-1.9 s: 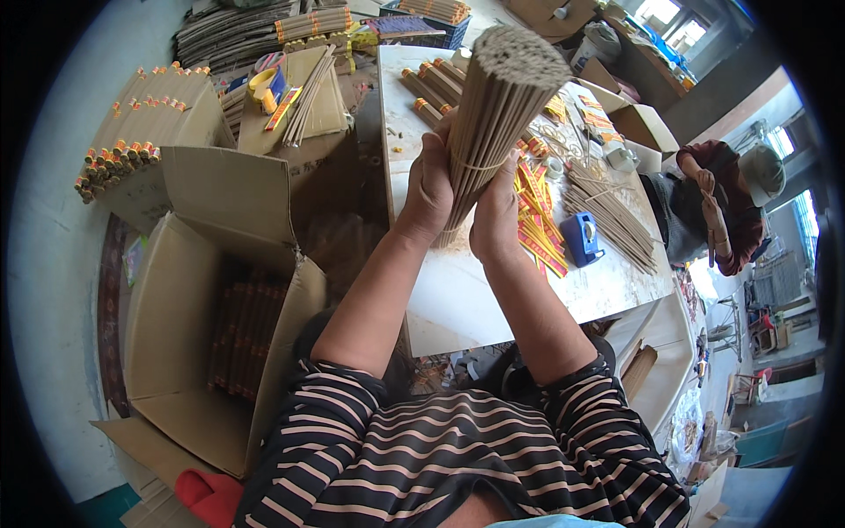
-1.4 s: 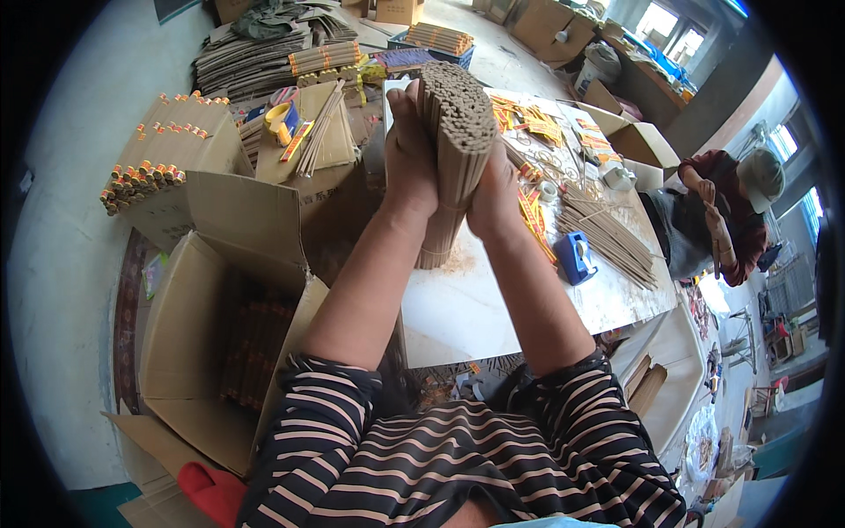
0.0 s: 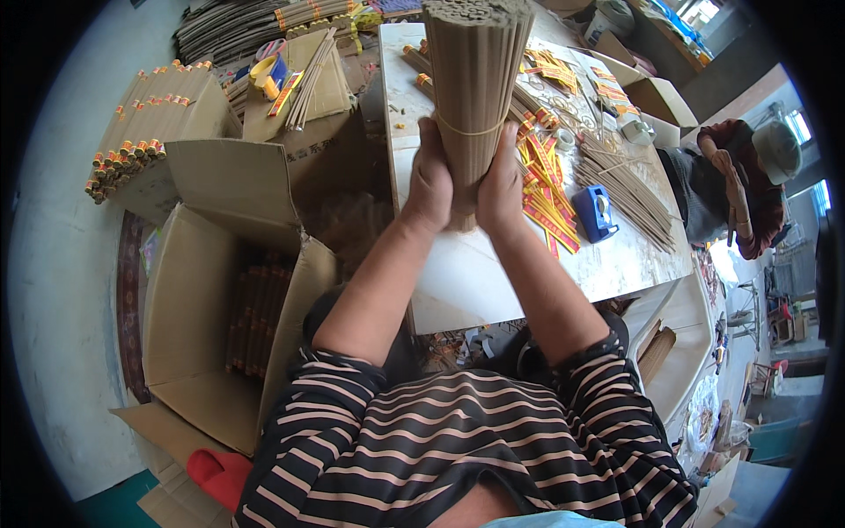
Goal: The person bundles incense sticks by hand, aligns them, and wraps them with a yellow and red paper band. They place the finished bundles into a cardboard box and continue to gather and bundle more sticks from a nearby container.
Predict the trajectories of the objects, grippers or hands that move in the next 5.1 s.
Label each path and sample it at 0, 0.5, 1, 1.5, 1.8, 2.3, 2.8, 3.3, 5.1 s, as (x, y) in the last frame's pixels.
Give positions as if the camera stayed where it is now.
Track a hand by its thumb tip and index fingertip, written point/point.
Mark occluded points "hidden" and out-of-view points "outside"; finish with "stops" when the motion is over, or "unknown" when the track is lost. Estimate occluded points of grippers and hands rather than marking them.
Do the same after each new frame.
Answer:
large bundle of incense sticks: (469, 125) (441, 113) (398, 102) (440, 105) (320, 106) (240, 163) (230, 164) (234, 159) (515, 151)
yellow rubber band: (469, 132) (441, 122) (406, 105) (441, 99) (295, 95) (166, 189) (163, 188) (165, 184) (537, 139)
left hand: (419, 113)/(466, 102) (399, 102)/(434, 82) (363, 103)/(393, 85) (476, 153)/(416, 89) (391, 120)/(345, 88) (228, 159)/(240, 131) (229, 158)/(239, 131) (229, 158)/(240, 130) (513, 203)/(483, 116)
right hand: (511, 124)/(470, 109) (487, 92)/(446, 87) (447, 85)/(415, 81) (482, 71)/(439, 78) (367, 40)/(339, 54) (476, 219)/(512, 202) (477, 162)/(499, 153) (456, 93)/(419, 94) (499, 185)/(511, 124)

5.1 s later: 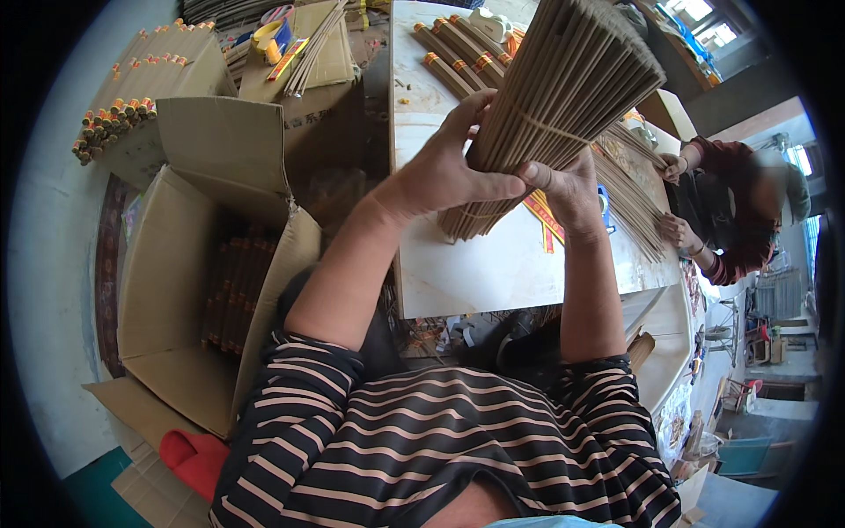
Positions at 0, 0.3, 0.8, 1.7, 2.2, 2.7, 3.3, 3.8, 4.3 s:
large bundle of incense sticks: (528, 139) (533, 142) (541, 135) (540, 143) (548, 146) (540, 150) (547, 156) (566, 148) (551, 159)
yellow rubber band: (552, 129) (542, 144) (537, 144) (547, 158) (560, 152) (539, 161) (556, 169) (587, 157) (561, 182)
left hand: (521, 191)/(497, 99) (533, 191)/(503, 98) (544, 186)/(514, 105) (516, 207)/(505, 94) (531, 207)/(513, 125) (519, 213)/(511, 127) (519, 213)/(522, 134) (540, 221)/(519, 131) (535, 234)/(530, 137)
right hand: (510, 171)/(524, 111) (527, 180)/(537, 120) (556, 168)/(565, 103) (531, 168)/(556, 124) (521, 162)/(612, 127) (564, 182)/(564, 118) (565, 188)/(577, 128) (560, 161)/(606, 112) (579, 199)/(578, 127)

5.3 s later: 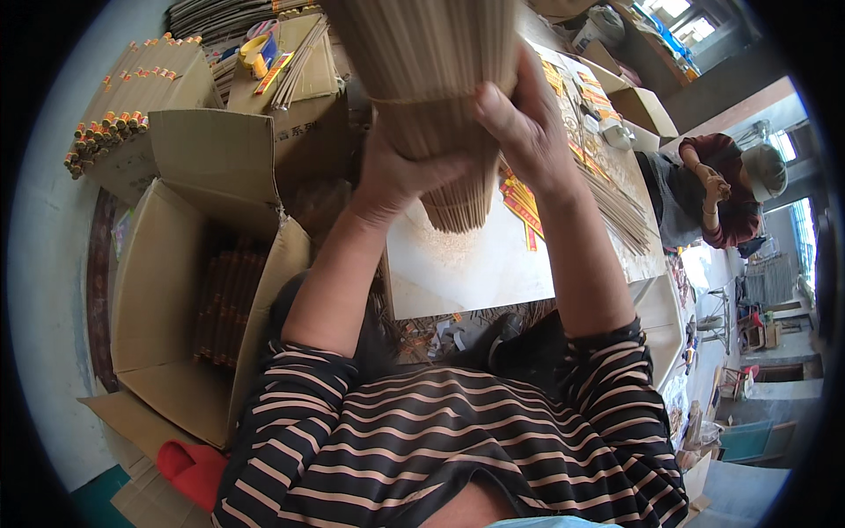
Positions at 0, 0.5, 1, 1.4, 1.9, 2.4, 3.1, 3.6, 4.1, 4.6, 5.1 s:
large bundle of incense sticks: (438, 112) (264, 114) (219, 132) (223, 129) (277, 108) (527, 162) (513, 147) (332, 93) (291, 112) (398, 138) (434, 170)
yellow rubber band: hidden (344, 126) (285, 118) (291, 119) (363, 145) hidden hidden hidden (349, 122) (431, 172) (450, 210)
yellow rubber band: (422, 99) (176, 104) (129, 154) (137, 145) (198, 86) (525, 177) (513, 165) (281, 59) (204, 98) (341, 64) (408, 94)
left hand: (472, 162)/(443, 92) (242, 109)/(258, 75) (178, 139)/(193, 105) (183, 136)/(201, 103) (260, 110)/(276, 79) (516, 229)/(497, 142) (511, 215)/(483, 134) (379, 117)/(343, 74) (264, 105)/(295, 76) (373, 113)/(401, 104) (427, 147)/(440, 146)
right hand: (476, 93)/(475, 25) (466, 247)/(498, 223) (406, 152)/(420, 130) (324, 189)/(321, 170) (491, 241)/(490, 215) (571, 165)/(542, 142) (577, 150)/(527, 127) (545, 89)/(496, 65) (422, 291)/(405, 254) (472, 181)/(460, 156) (487, 208)/(485, 204)

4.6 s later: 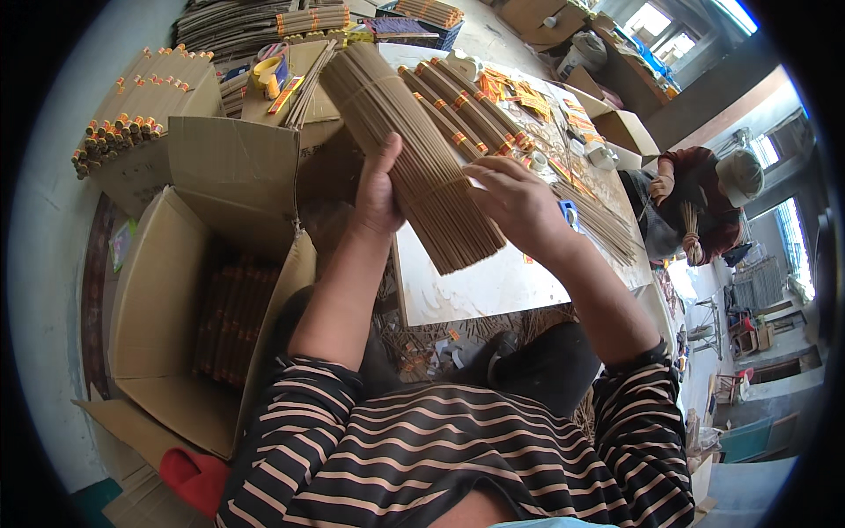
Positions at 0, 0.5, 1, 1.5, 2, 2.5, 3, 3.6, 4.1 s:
large bundle of incense sticks: (412, 158) (442, 187) (478, 194) (525, 234) (620, 223) (604, 225) (587, 223) (589, 220) (610, 219)
yellow rubber band: (438, 190) (456, 223) (485, 253) (526, 296) (625, 250) (616, 256) (626, 276) (635, 297) hidden
yellow rubber band: (366, 90) (421, 120) (463, 126) (506, 171) (602, 176) (579, 182) stops
left hand: (390, 135)/(411, 129) (435, 168)/(444, 168) (449, 173)/(470, 181) (490, 216)/(507, 221) (605, 196)/(606, 202) (589, 204)/(576, 207) (587, 203)/(574, 205) (591, 202)/(578, 204) (605, 225)/(600, 228)
right hand: (478, 195)/(468, 174) (489, 222)/(487, 218) (515, 262)/(515, 259) (548, 306)/(547, 296) (643, 247)/(641, 253) (626, 258)/(633, 263) (625, 285)/(632, 288) (639, 286)/(635, 294) (615, 229)/(615, 231)

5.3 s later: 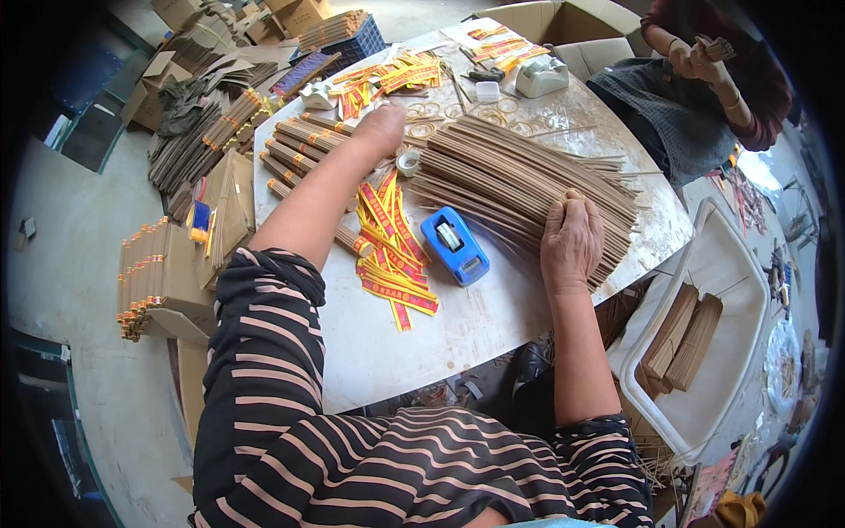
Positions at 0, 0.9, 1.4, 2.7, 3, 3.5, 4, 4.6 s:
large bundle of incense sticks: (526, 187) (514, 210) stops
left hand: (397, 122)/(395, 119) (383, 97)/(377, 99) (548, 187)/(577, 180) (545, 259)/(553, 167) (257, 248)/(277, 224) (171, 376)/(149, 325) (200, 395)/(201, 368) (175, 308)/(202, 264)
right hand: (557, 203)/(568, 203) (561, 201)/(569, 205) (544, 202)/(551, 200) (478, 231)/(478, 186) (328, 308)/(300, 286) (173, 283)/(171, 286) (199, 387)/(187, 378) (187, 362)/(180, 318)

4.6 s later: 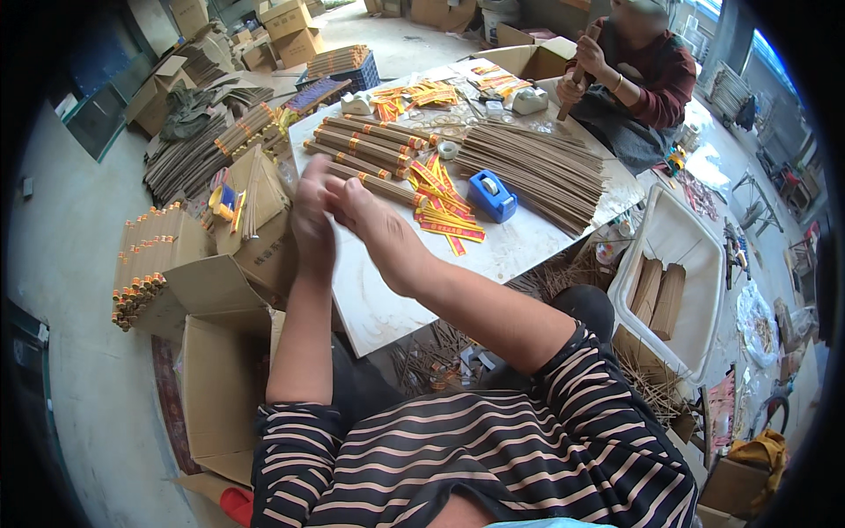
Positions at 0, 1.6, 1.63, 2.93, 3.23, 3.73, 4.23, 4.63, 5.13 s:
small bunch of incense sticks: hidden (528, 150) (527, 149) (390, 260) (379, 267) (352, 216) (354, 204) (344, 217) (342, 221)
left hand: (298, 183)/(326, 160) (347, 232)/(359, 231) (348, 233)/(359, 232) (372, 226)/(377, 204) (359, 229)/(362, 211) (352, 187)/(350, 169) (369, 188)/(356, 160) (366, 190)/(349, 161) (366, 202)/(359, 177)
right hand: (343, 194)/(314, 182) (546, 179)/(545, 167) (546, 179)/(545, 167) (406, 293)/(404, 293) (397, 301)/(398, 301) (372, 276)/(378, 264) (352, 253)/(352, 234) (372, 201)/(364, 169) (353, 194)/(336, 171)

